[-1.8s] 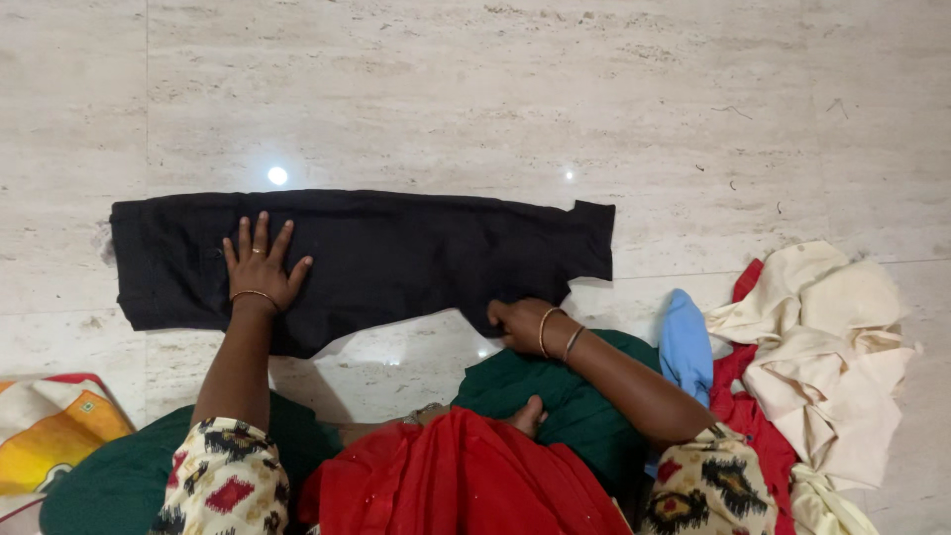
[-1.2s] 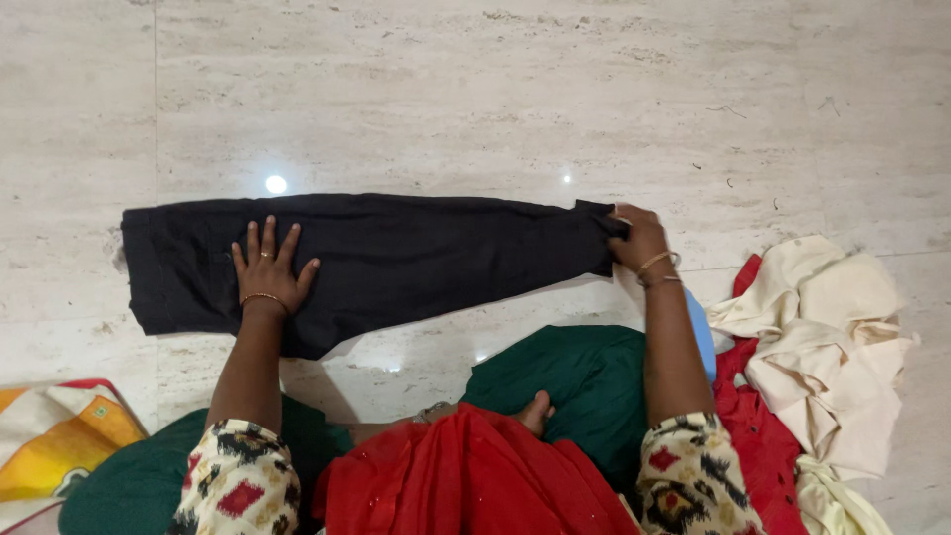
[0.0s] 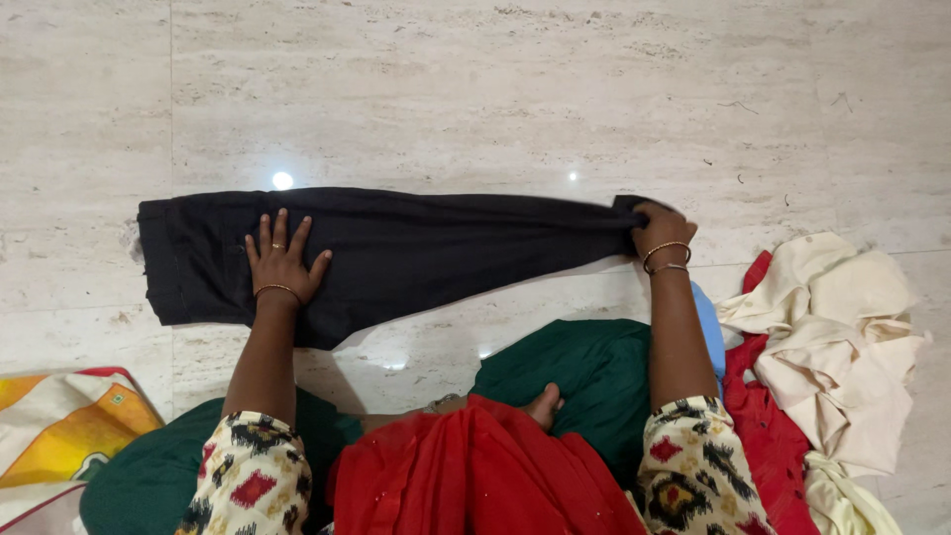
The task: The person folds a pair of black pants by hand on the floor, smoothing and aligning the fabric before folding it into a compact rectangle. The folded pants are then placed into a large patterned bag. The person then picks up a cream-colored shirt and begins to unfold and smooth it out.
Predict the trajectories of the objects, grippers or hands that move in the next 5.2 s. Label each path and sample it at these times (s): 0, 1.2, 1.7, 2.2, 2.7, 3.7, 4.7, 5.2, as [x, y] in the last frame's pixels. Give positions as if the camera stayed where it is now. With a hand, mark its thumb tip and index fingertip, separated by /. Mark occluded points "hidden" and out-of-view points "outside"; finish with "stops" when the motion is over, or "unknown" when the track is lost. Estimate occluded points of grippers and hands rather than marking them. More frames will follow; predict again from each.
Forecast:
black pants: [386, 256] [413, 244] [418, 254] [420, 251] [417, 260] [399, 256] [346, 272] [361, 186]
left hand: [329, 253]/[306, 218] [236, 213]/[227, 197] [207, 215]/[213, 211] [232, 221]/[201, 206] [215, 227]/[185, 212] [174, 219]/[154, 217] [91, 231]/[53, 256] [63, 219]/[27, 206]
right hand: [635, 234]/[637, 215] [611, 234]/[623, 213] [599, 248]/[606, 219] [601, 244]/[608, 217] [595, 233]/[606, 222] [463, 233]/[461, 203] [576, 264]/[578, 248] [674, 174]/[670, 168]

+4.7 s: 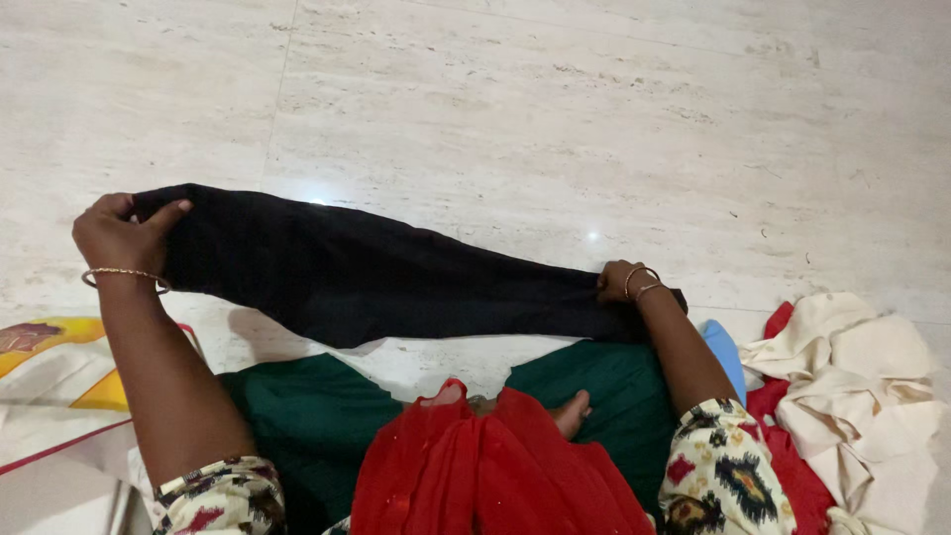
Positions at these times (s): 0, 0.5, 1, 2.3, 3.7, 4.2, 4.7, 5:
black pants: [389, 279] [420, 199] [463, 232] [470, 234] [459, 255] [468, 260] [435, 248] [436, 247]
left hand: [184, 210]/[148, 227] [171, 194]/[148, 178] [305, 225]/[291, 209] [309, 262]/[309, 258] [414, 241]/[386, 208] [409, 248]/[378, 217] [419, 253]/[392, 229] [422, 253]/[395, 228]
right hand: [601, 302]/[603, 288] [701, 224]/[698, 218] [606, 219]/[621, 209] [573, 247]/[567, 241] [446, 240]/[469, 207] [538, 231]/[560, 212] [689, 246]/[680, 266] [673, 243]/[674, 253]

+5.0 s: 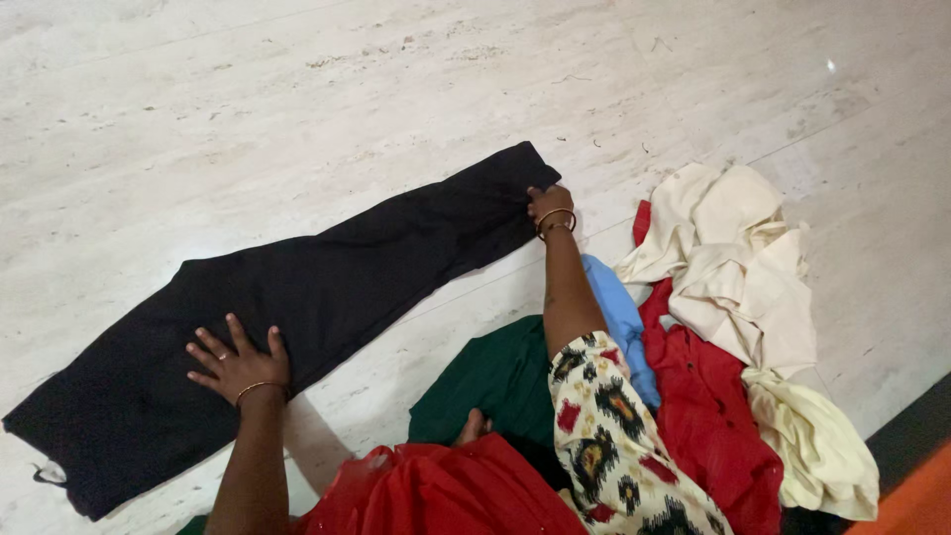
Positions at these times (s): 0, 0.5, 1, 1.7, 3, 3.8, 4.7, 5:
black pants: [291, 308] [305, 308] [306, 304] [314, 303] [317, 300] [306, 304] [302, 293] [303, 296]
left hand: [272, 329]/[228, 315] [275, 327]/[229, 313] [331, 343]/[302, 320] [357, 333]/[315, 295] [369, 340]/[324, 295] [361, 343]/[312, 298] [347, 325]/[343, 321] [362, 322]/[351, 312]
right hand: [528, 190]/[533, 199] [555, 201]/[577, 190] [431, 201]/[433, 190] [469, 180]/[484, 168] [414, 246]/[419, 205] [557, 163]/[582, 152] [551, 171]/[565, 167] [544, 185]/[564, 165]

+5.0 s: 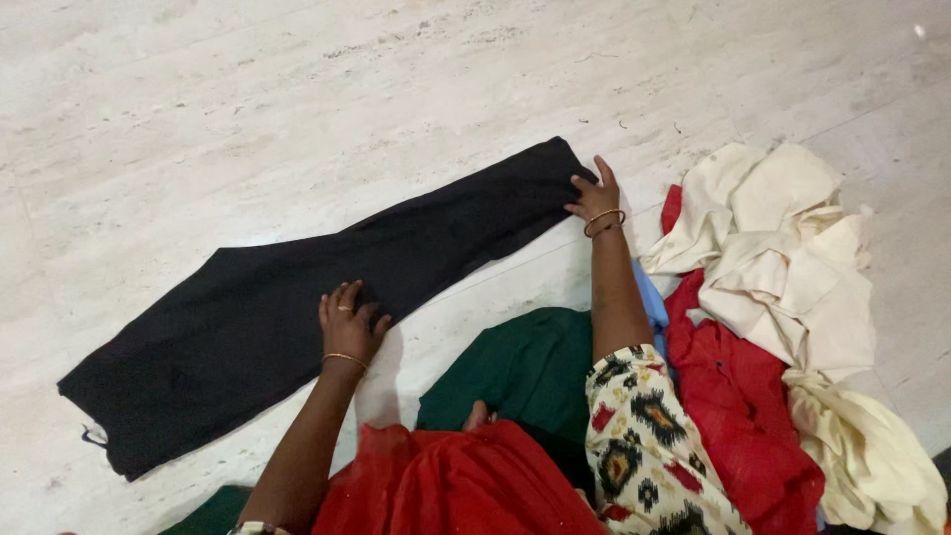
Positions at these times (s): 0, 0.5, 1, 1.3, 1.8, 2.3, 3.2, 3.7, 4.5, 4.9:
black pants: [330, 290] [333, 285] [320, 294] [337, 288] [362, 299] [362, 298] [333, 302] [347, 284] stops
left hand: [385, 317]/[375, 307] [389, 325]/[388, 318] [392, 296]/[372, 264] [389, 295]/[356, 262] [88, 400]/[73, 436] [94, 429]/[98, 439] [305, 351]/[299, 340] [236, 345]/[179, 332] stops
right hand: [574, 179]/[596, 158] [583, 197]/[589, 180] [426, 239]/[423, 200] [512, 190]/[539, 157] [515, 203]/[542, 166] [511, 200]/[541, 160] [317, 353]/[307, 332] [297, 299]/[287, 269] [280, 262]/[273, 222] [365, 208]/[373, 168]

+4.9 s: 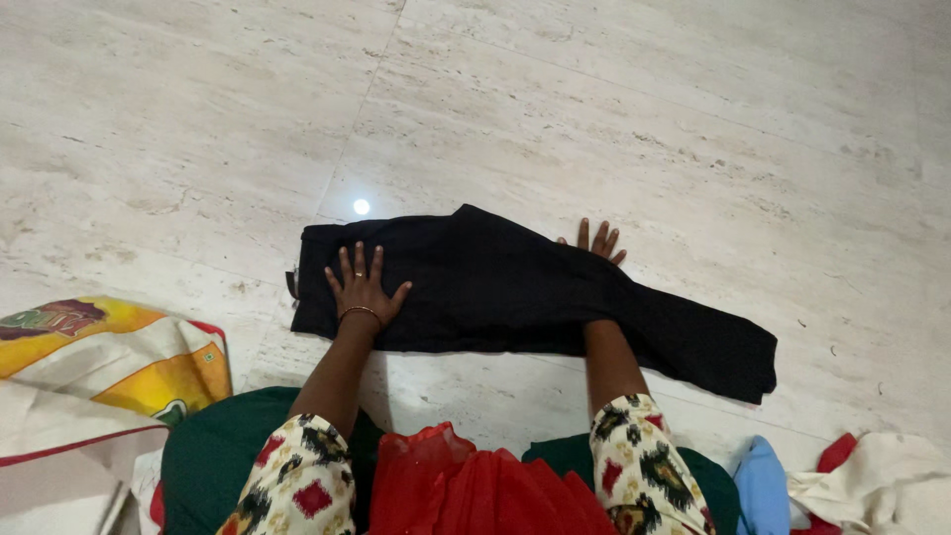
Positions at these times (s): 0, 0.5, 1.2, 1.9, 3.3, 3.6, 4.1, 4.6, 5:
black pants: [514, 293] [491, 295] [492, 296] [519, 287] [515, 323] [514, 331] [506, 334] [509, 332] [516, 327]
left hand: [409, 285]/[377, 246] [388, 287]/[354, 247] [390, 290]/[352, 248] [318, 261]/[304, 260] [312, 323]/[273, 342] [334, 321]/[299, 298] [437, 379]/[444, 347] [402, 295]/[384, 268] [349, 278]/[318, 282]
right hand: [559, 243]/[586, 218] [668, 297]/[680, 265] [661, 327]/[673, 304] [712, 324]/[709, 314] [789, 359]/[782, 373] [756, 359]/[767, 360] [499, 302]/[499, 296] [450, 281]/[462, 297] [460, 285]/[453, 300]

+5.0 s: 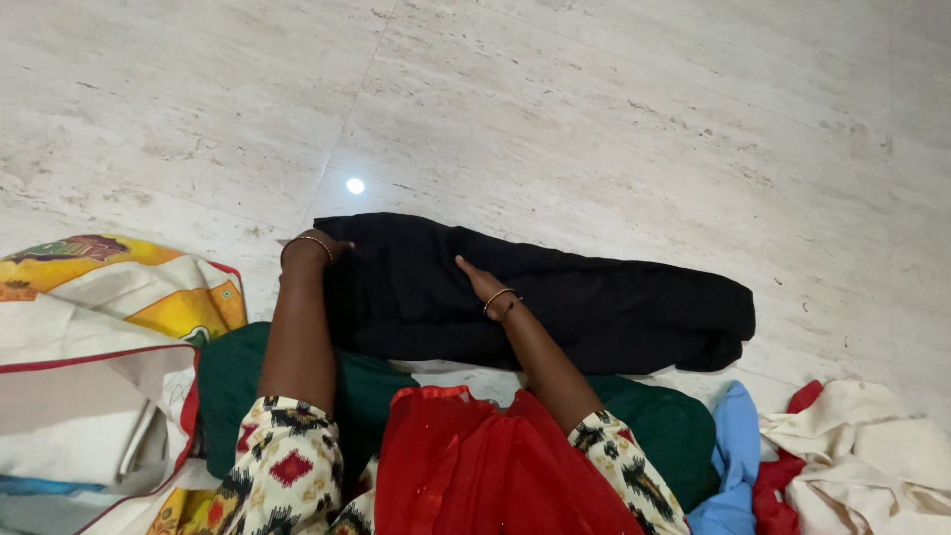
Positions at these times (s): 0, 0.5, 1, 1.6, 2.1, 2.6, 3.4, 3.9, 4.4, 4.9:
black pants: [513, 300] [520, 294] [531, 296] [545, 295] [550, 305] [557, 299] [560, 291] [581, 300] [578, 297] [585, 314]
left hand: [353, 245]/[322, 249] [357, 239]/[335, 249] [343, 264]/[343, 262] [348, 272]/[349, 270] [436, 293]/[430, 276] [421, 257]/[417, 244] [384, 251]/[385, 220] [408, 250]/[402, 239] [414, 277]/[440, 258] [486, 298]/[474, 270]
right hand: [461, 256]/[453, 273] [496, 240]/[500, 252] [534, 240]/[540, 247] [550, 271]/[590, 232] [569, 280]/[574, 263] [414, 348]/[429, 292] [447, 294]/[450, 284] [504, 261]/[503, 252] [564, 197]/[569, 202] [550, 238]/[524, 221]

